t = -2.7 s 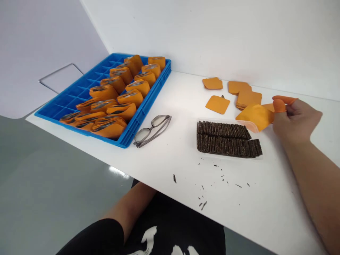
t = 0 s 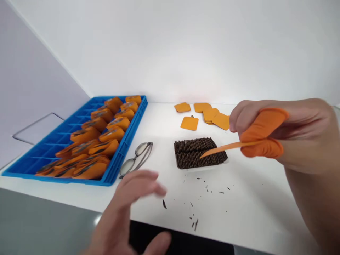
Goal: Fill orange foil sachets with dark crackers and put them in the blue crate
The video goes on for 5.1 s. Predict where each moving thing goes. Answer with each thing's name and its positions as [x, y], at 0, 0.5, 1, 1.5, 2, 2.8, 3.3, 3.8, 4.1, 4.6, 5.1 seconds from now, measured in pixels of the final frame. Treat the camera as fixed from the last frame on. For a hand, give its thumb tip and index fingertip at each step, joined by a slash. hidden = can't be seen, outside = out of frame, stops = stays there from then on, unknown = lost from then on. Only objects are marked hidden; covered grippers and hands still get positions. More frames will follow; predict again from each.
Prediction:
orange foil sachet: [226, 148] [219, 118] [209, 127] [241, 109] [247, 115] [232, 116] [229, 117] [238, 125] [239, 128] [222, 117] [225, 116]
left hand: [169, 219]/[161, 175] [220, 120]/[231, 112] [210, 119]/[215, 116] [243, 74]/[245, 42] [276, 117]/[258, 84] [228, 121]/[236, 105] [225, 126]/[224, 116] [255, 150]/[250, 125] [261, 160]/[247, 123] [235, 142]/[237, 111] [228, 131]/[234, 121]
right hand: [235, 150]/[250, 146] [228, 132]/[233, 137] [206, 159]/[203, 145] [221, 114]/[229, 112] unknown

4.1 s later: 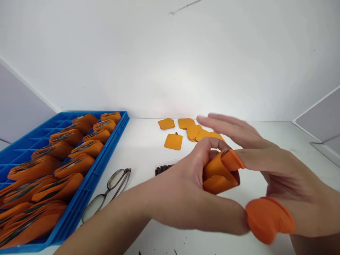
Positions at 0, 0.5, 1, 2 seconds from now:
orange foil sachet: [219, 173] [203, 148] [205, 147] [190, 141]
left hand: [246, 221]/[227, 162] [217, 180]/[217, 141] [210, 164]/[215, 154] [192, 148]/[210, 139]
right hand: [226, 206]/[221, 183] [215, 147]/[207, 151] [219, 157]/[225, 166] [252, 137]/[237, 143]

